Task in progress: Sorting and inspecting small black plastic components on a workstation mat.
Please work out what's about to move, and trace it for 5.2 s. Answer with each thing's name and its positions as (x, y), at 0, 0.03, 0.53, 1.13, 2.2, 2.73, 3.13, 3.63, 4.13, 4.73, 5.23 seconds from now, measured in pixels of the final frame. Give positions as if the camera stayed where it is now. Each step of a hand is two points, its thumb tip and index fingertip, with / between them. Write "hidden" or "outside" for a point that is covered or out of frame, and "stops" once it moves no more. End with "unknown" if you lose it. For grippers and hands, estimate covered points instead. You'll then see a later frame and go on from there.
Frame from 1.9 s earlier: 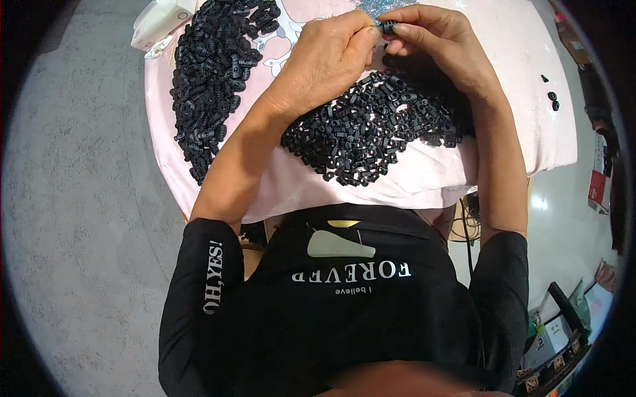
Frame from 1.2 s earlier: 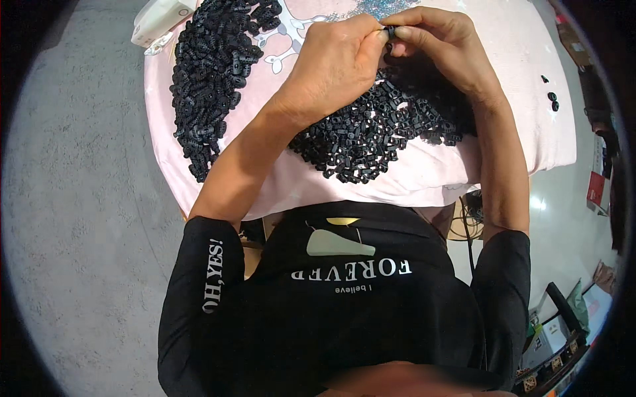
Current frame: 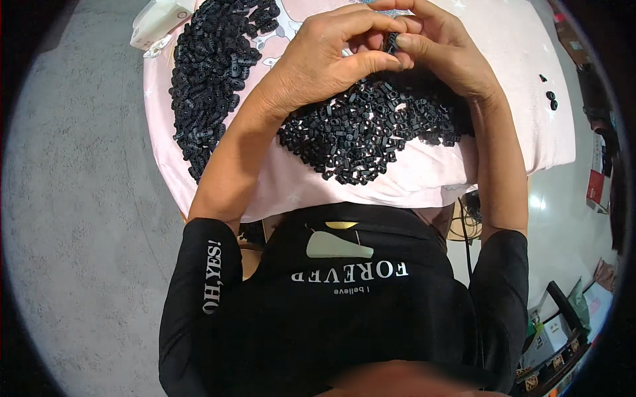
small black plastic component: (391, 42) (390, 42) (348, 12) hidden hidden hidden hidden hidden hidden hidden hidden
small black plastic component: hidden hidden hidden hidden hidden (345, 50) (344, 47) (361, 68) (339, 50) stops
left hand: (399, 58)/(413, 24) (398, 60)/(411, 24) (354, 22)/(350, 13) (278, 12)/(275, 7) (383, 68)/(378, 59) (343, 56)/(335, 49) (342, 55)/(342, 50) (357, 74)/(360, 64) (336, 59)/(335, 49) (331, 53)/(338, 42) (333, 52)/(337, 41)
right hand: (424, 55)/(396, 9) (423, 56)/(395, 11) (406, 15)/(390, 2) (417, 29)/(413, 27) (408, 50)/(394, 50) (392, 67)/(372, 69) (435, 32)/(418, 30) (399, 64)/(378, 63) (382, 53)/(367, 52) (390, 29)/(380, 25) (390, 44)/(383, 44)

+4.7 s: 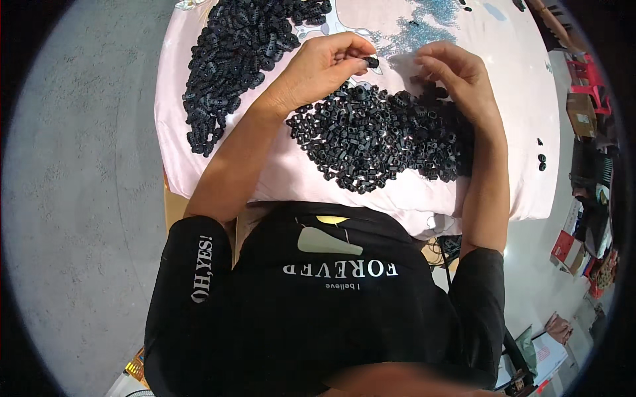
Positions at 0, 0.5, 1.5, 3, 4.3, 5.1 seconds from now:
small black plastic component: (371, 63) (372, 62) hidden (426, 46) (415, 57) (411, 63)
left hand: (364, 64)/(373, 56) (365, 64)/(372, 55) (400, 79)/(400, 63) (382, 59)/(388, 59) (388, 52)/(390, 47) (401, 61)/(401, 57)
right hand: (424, 61)/(416, 54) (419, 74)/(411, 72) (408, 67)/(398, 67) (430, 55)/(423, 42) (421, 59)/(414, 52) (417, 63)/(408, 56)

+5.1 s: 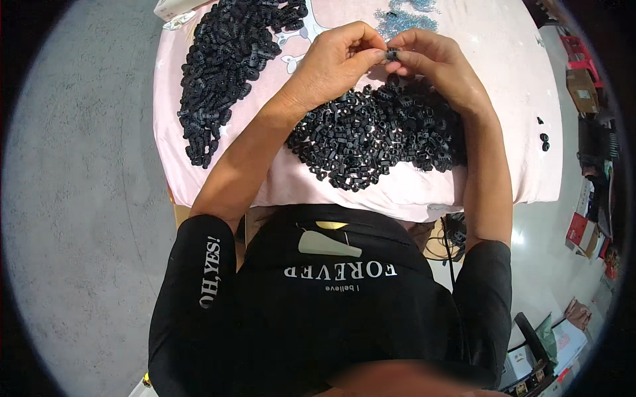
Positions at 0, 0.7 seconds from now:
left hand: (382, 54)/(382, 50) (348, 64)/(339, 59)

